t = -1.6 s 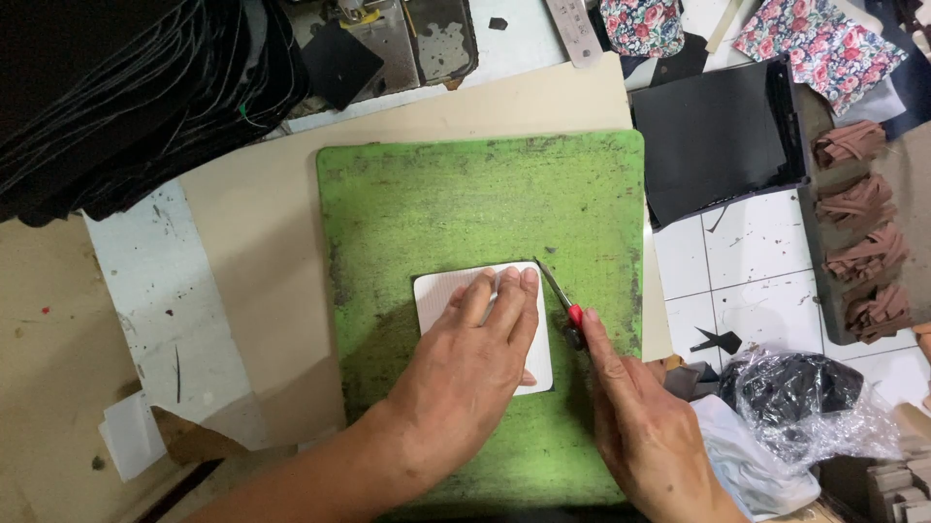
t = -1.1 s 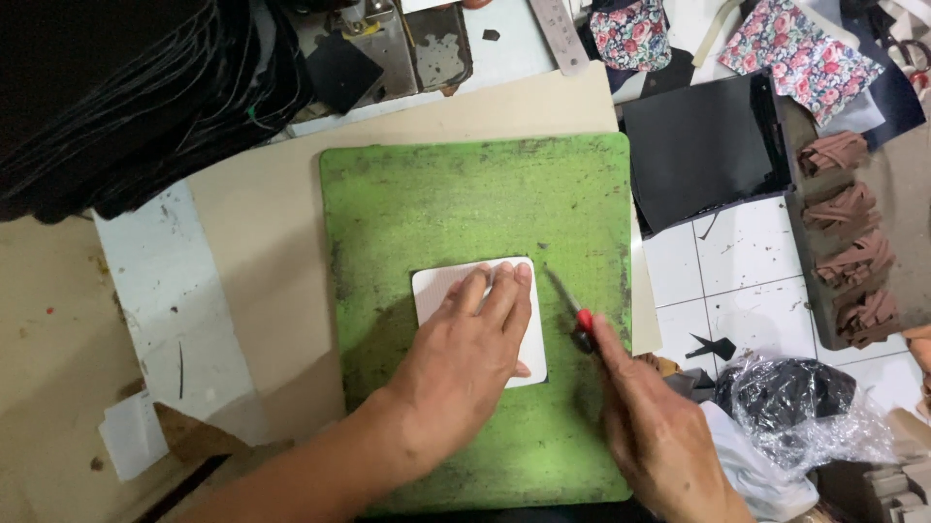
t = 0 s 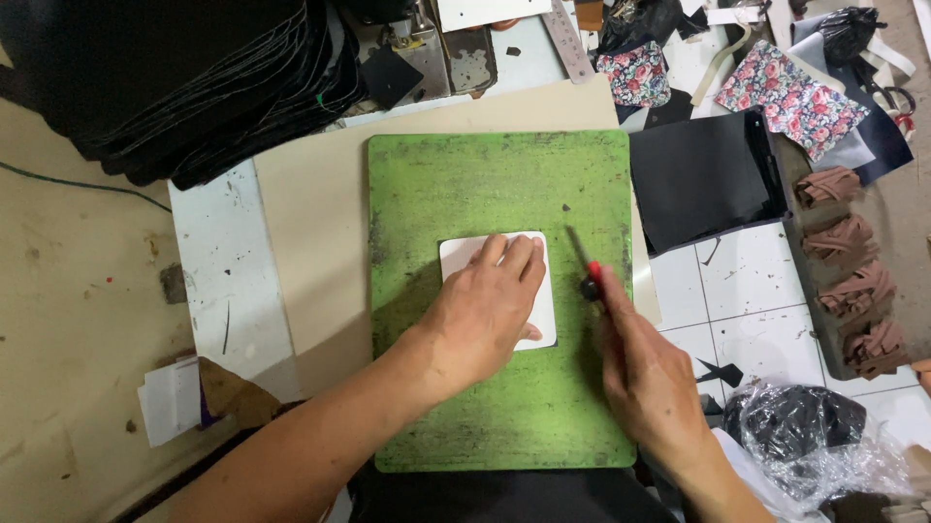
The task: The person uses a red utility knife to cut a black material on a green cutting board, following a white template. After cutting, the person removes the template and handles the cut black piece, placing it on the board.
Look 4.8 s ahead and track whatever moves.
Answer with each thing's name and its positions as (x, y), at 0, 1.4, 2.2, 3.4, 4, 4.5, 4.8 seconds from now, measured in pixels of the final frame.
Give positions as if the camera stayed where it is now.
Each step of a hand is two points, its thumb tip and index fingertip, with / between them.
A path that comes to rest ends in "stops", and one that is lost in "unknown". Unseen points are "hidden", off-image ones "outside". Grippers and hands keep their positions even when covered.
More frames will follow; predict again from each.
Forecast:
red utility knife: (594, 276) (791, 331) (734, 168) (608, 304) (605, 304) stops
green cutting board: (500, 296) (536, 273) (506, 306) (505, 295) stops
white rounded square template: (498, 292) (525, 268) (497, 308) stops
left hand: (540, 340)/(535, 242) (414, 210)/(394, 159) (437, 344)/(412, 301) (527, 321)/(543, 267) (537, 367)/(543, 268) (538, 368)/(544, 272) (541, 344)/(544, 275)
right hand: (603, 334)/(604, 266) (714, 327)/(732, 326) (692, 202)/(702, 201) (644, 343)/(619, 295) (641, 344)/(617, 294) (646, 347)/(614, 298) (645, 349)/(613, 300)

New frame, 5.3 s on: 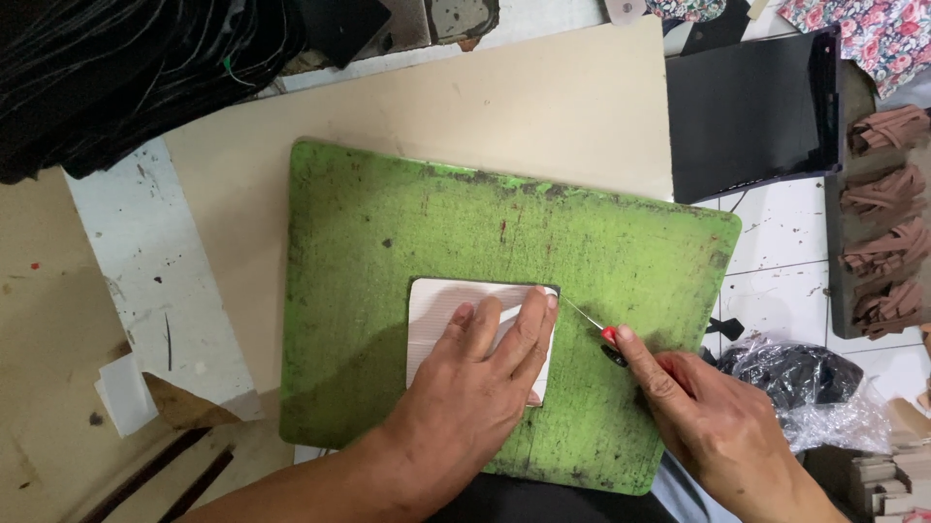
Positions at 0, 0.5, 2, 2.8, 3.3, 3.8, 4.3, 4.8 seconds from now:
red utility knife: (611, 338) (609, 338) (620, 332) (661, 307) (622, 317) (622, 319) (622, 319) (618, 329)
left hand: (537, 390)/(551, 300) (532, 388)/(553, 298) (517, 362)/(549, 303) (538, 373)/(549, 302) stops
right hand: (661, 393)/(626, 337) (665, 393)/(623, 337) (681, 386)/(632, 326) (707, 351)/(674, 305) (718, 354)/(632, 308) (727, 362)/(632, 308) (718, 359)/(631, 311) (709, 369)/(629, 318)

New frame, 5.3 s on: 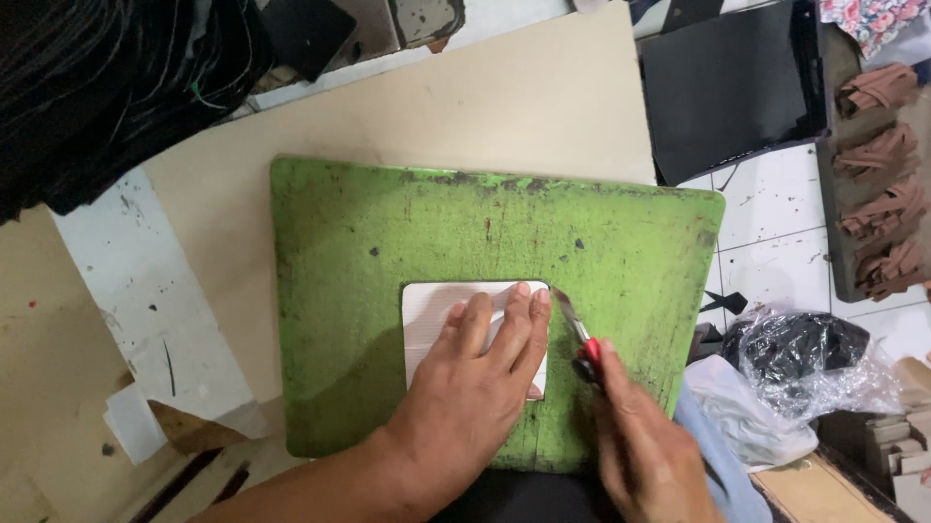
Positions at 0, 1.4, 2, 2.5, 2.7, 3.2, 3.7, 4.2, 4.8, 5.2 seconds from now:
red utility knife: (589, 352) (573, 346) (585, 348) (577, 345) (573, 343) (584, 344) (583, 348) (645, 310) (704, 418) (802, 344)
green cutting board: (489, 315) (489, 315) (489, 315) (489, 315) (489, 315) (489, 315) (489, 315) (489, 315) (484, 308) (507, 298)
left hand: (518, 361)/(542, 298) (531, 386)/(541, 297) (531, 387)/(538, 300) (531, 384)/(540, 299) (534, 390)/(539, 299) (533, 386)/(540, 302) (538, 393)/(541, 301) (532, 389)/(536, 302) (411, 257)/(415, 191) (346, 273)/(333, 212)
right hand: (605, 417)/(604, 353) (604, 442)/(585, 350) (606, 421)/(603, 352) (600, 425)/(593, 349) (599, 438)/(587, 350) (610, 418)/(603, 348) (611, 437)/(598, 351) (652, 384)/(669, 305) (642, 431)/(674, 422) (712, 352)/(751, 346)

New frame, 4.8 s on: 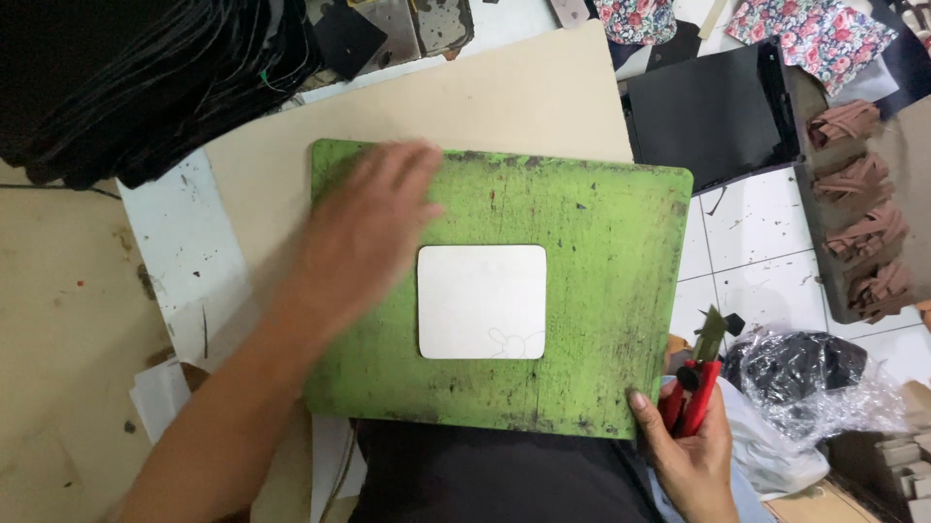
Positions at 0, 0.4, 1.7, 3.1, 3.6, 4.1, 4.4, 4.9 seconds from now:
red utility knife: (697, 378) (774, 296) (760, 93) (638, 289) (629, 285) (652, 290) (658, 294) (623, 287)
green cutting board: (492, 288) (511, 262) (509, 273) stops
white rounded square template: (482, 301) (494, 280) (511, 290) (504, 293) stops
left hand: (434, 213)/(438, 159) (378, 227)/(369, 175) (408, 358)/(375, 322) (462, 337)/(434, 271) (455, 330)/(433, 268) (550, 324)/(550, 266) (547, 318)/(548, 260) (525, 310)/(552, 256)
right hand: (641, 394)/(669, 386) (697, 309)/(731, 303) (678, 132)/(744, 96) (622, 325)/(612, 282) (616, 320)/(605, 279) (639, 323)/(630, 295) (648, 325)/(636, 300) (637, 330)/(639, 279)

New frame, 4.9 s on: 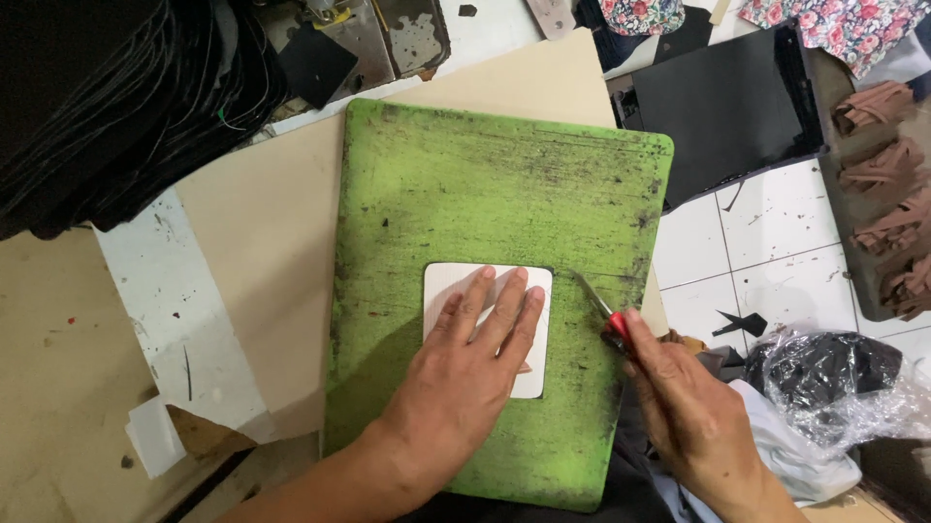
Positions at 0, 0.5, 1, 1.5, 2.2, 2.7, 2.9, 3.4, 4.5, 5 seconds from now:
red utility knife: (617, 325) (600, 316) (596, 315) (596, 311) (614, 293) (607, 295) (607, 294) (604, 291) (578, 333) (575, 332)
right hand: (634, 372)/(634, 318) (633, 370)/(612, 316) (633, 376)/(606, 319) (660, 388)/(606, 313) (657, 342)/(621, 283) (661, 345)/(615, 287) (657, 346)/(612, 287) (662, 343)/(605, 284) (586, 407)/(594, 331) (587, 406)/(590, 332)

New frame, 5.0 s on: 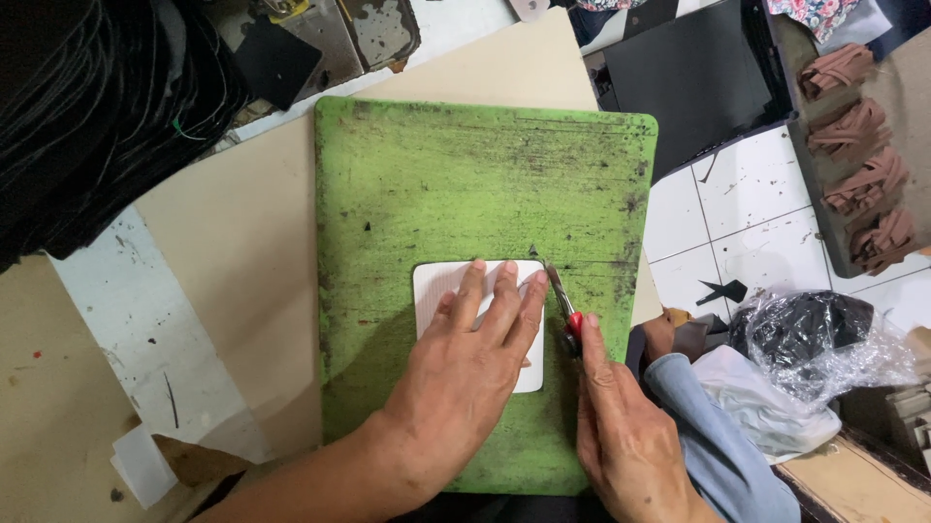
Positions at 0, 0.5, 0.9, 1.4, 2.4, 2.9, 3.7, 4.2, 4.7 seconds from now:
red utility knife: (573, 324) (570, 324) (568, 325) (675, 340) (700, 396) (871, 233) (744, 118) (755, 233) (641, 309)
green cutting board: (480, 295) (480, 295) (480, 295) (480, 295) (493, 299) (539, 277) (486, 328) stops
white rounded square template: (479, 327) (479, 327) (479, 327) (479, 327) (497, 321) (548, 285) (493, 337) stops
left hand: (526, 356)/(540, 281) (524, 355)/(539, 281) (520, 354)/(536, 271) (521, 360)/(531, 273) (416, 180)/(397, 102) (374, 265)/(330, 200) (412, 407)/(376, 361) (547, 364)/(546, 305) (513, 350)/(543, 300)
right hand: (590, 397)/(589, 323) (589, 403)/(583, 325) (592, 418)/(583, 329) (643, 372)/(655, 356) (634, 421)/(659, 412) (771, 247)/(812, 246) (653, 175)/(710, 154) (722, 263)/(717, 253) (658, 358)/(662, 303)

